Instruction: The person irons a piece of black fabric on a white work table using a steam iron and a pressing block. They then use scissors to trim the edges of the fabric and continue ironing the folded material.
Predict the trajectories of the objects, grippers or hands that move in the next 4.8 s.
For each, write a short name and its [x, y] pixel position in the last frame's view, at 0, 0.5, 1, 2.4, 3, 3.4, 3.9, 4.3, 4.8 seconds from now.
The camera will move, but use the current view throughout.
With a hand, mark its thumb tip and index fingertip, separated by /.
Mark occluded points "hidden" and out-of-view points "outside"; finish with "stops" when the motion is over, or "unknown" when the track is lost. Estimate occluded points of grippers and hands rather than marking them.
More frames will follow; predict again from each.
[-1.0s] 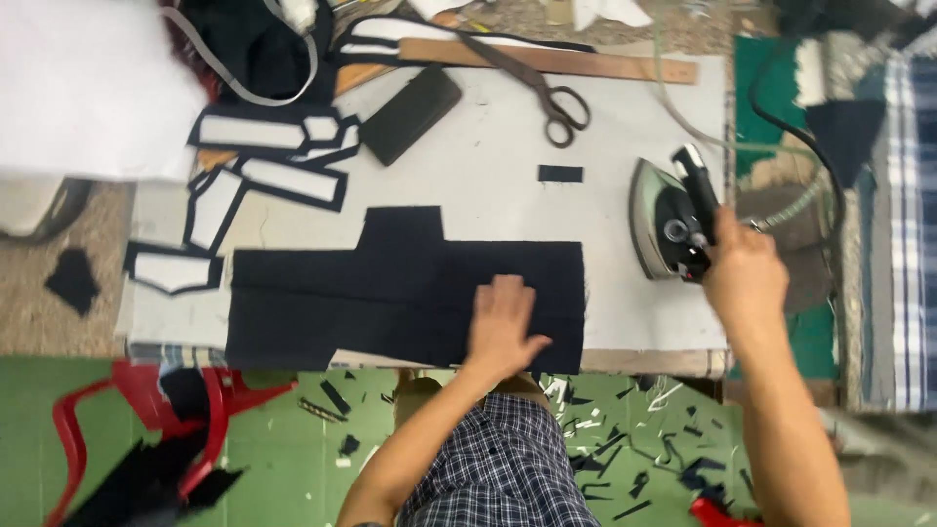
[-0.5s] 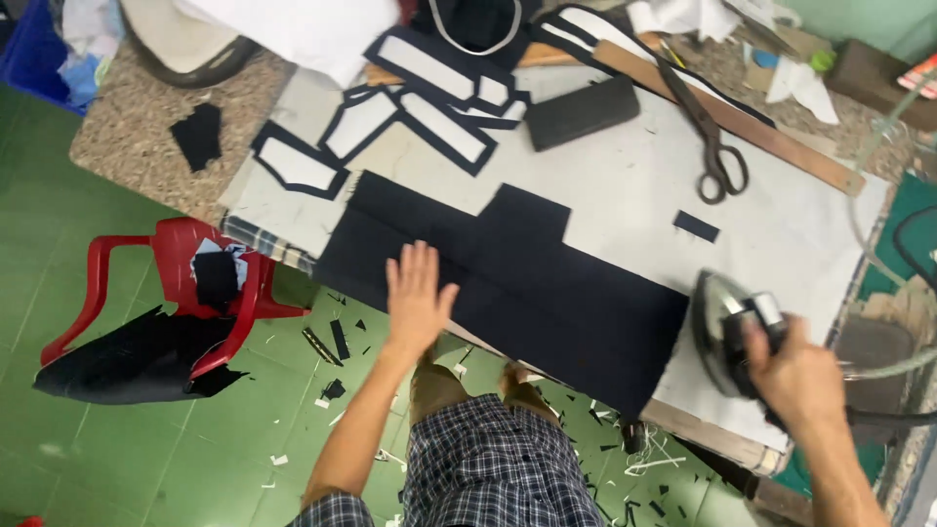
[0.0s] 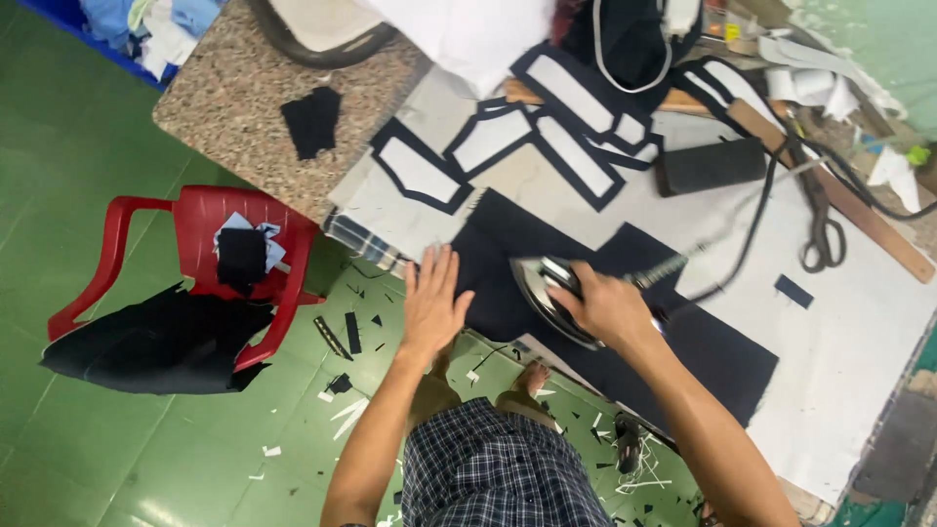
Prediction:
steam iron: [564, 300] [492, 245] [586, 314] [606, 292] [688, 389] [732, 415] [802, 424] [854, 407] [858, 410]
dark rectangular pressing block: [712, 165] [712, 165] [712, 165] [712, 165] [712, 165] [722, 167] [701, 367] [720, 271] [701, 214]
left hand: [475, 293]/[459, 253] [464, 304]/[439, 256] [531, 268]/[520, 221] [533, 261]/[525, 216] [679, 221]/[699, 173] [709, 195]/[734, 160] [675, 379]/[723, 371] [703, 294]/[737, 271] [693, 236]/[716, 205]
right hand: [553, 294]/[575, 271] [460, 228]/[478, 204] [572, 302]/[588, 293] [596, 272]/[611, 273] [710, 368]/[720, 377] [774, 396]/[776, 409] [856, 404]/[856, 422] [865, 434]/[918, 429] [812, 327]/[849, 316]

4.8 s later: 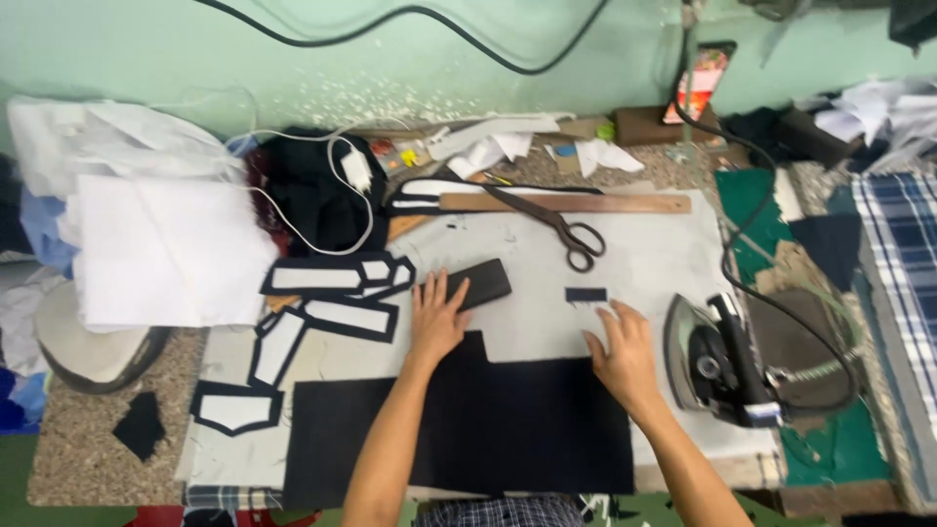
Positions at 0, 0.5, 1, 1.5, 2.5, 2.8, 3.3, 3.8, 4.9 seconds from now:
dark rectangular pressing block: [473, 287] [459, 254] stops
long white interfacing strip: [477, 158] [475, 158] [529, 209] [565, 375] [449, 432] [472, 460] [496, 397] stops
left hand: [469, 313]/[468, 280] [475, 272]/[459, 245] [474, 267]/[460, 242] [469, 287]/[458, 254] [386, 371]/[386, 367] [371, 419]/[373, 423] [401, 399]/[395, 408] [356, 436]/[337, 412] [448, 446]/[429, 409]
right hand: [587, 332]/[598, 309] [498, 172]/[498, 159] [537, 258]/[549, 249] [577, 432]/[572, 425] [513, 492]/[512, 457] [571, 507]/[568, 492] [585, 399]/[614, 371] [572, 433]/[589, 404] [564, 439]/[579, 406]

